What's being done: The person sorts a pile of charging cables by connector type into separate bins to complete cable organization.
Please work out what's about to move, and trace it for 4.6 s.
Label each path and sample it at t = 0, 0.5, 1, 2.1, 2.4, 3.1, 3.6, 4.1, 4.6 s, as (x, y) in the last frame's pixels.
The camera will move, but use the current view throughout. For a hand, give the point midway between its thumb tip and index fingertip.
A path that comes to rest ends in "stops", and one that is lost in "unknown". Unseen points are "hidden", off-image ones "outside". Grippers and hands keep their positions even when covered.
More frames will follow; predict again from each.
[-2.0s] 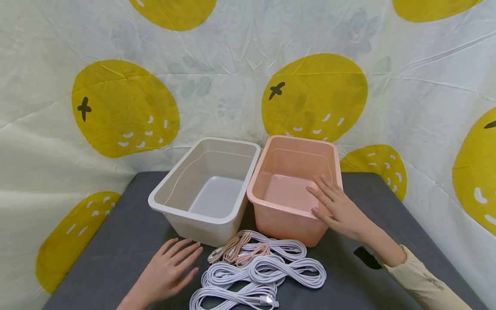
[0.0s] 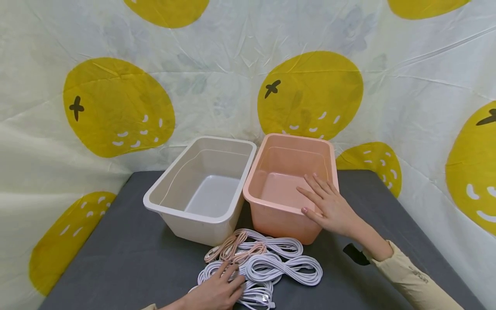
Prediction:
coiled white charging cable: (234, 296) (232, 297) (228, 292) (207, 264) (205, 259) (190, 213) (182, 181) (187, 161) (196, 156)
left hand: (244, 297) (241, 297) (240, 297) (219, 262) (214, 256) (203, 215) (194, 185) (200, 163) (210, 159)

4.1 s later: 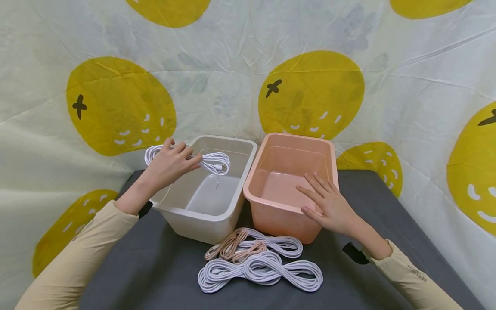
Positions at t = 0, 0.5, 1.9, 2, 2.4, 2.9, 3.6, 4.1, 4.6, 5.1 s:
coiled white charging cable: (188, 159) (197, 155) (216, 198) stops
left hand: (201, 162) (210, 157) (208, 164) (207, 167) (211, 186) (228, 213) (266, 259) (284, 288) (286, 280) (285, 272)

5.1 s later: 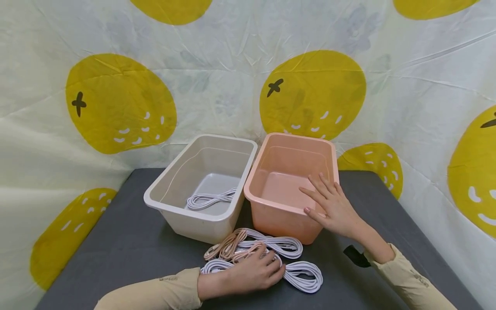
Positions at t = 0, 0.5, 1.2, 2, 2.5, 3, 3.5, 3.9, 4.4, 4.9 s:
coiled white charging cable: (282, 270) (279, 271) (265, 259) (250, 242) (239, 227) (222, 204) (208, 176) (204, 158) (200, 152) (201, 149)
left hand: (285, 273) (285, 272) (271, 261) (252, 244) (237, 230) (222, 210) (209, 181) (203, 162) (203, 155) (204, 150)

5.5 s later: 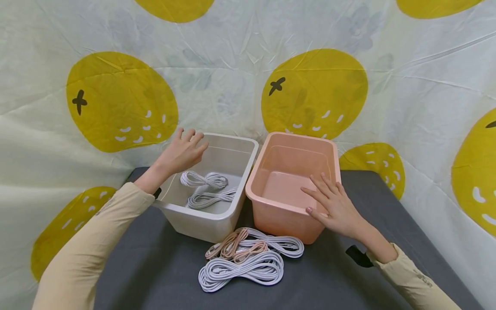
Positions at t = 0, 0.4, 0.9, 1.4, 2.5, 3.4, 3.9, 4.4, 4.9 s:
left hand: (206, 147) (207, 150) (207, 158) (210, 185) (231, 239) (249, 278) (246, 277) (247, 271) (249, 271)

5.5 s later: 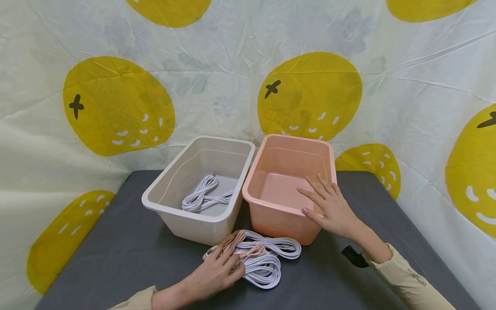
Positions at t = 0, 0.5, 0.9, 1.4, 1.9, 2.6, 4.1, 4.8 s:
coiled white charging cable: (238, 273) (239, 270) (239, 267) (237, 259) (230, 240) (198, 182) (196, 143) (205, 187)
left hand: (244, 274) (244, 270) (242, 267) (238, 257) (228, 236) (201, 182) (198, 144) (200, 145)

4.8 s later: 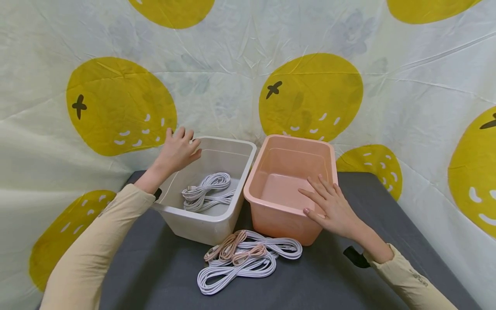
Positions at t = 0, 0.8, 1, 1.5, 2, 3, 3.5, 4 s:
left hand: (201, 145) (202, 155) (200, 160) (201, 185) (214, 209) (242, 253) (245, 275) (238, 279)

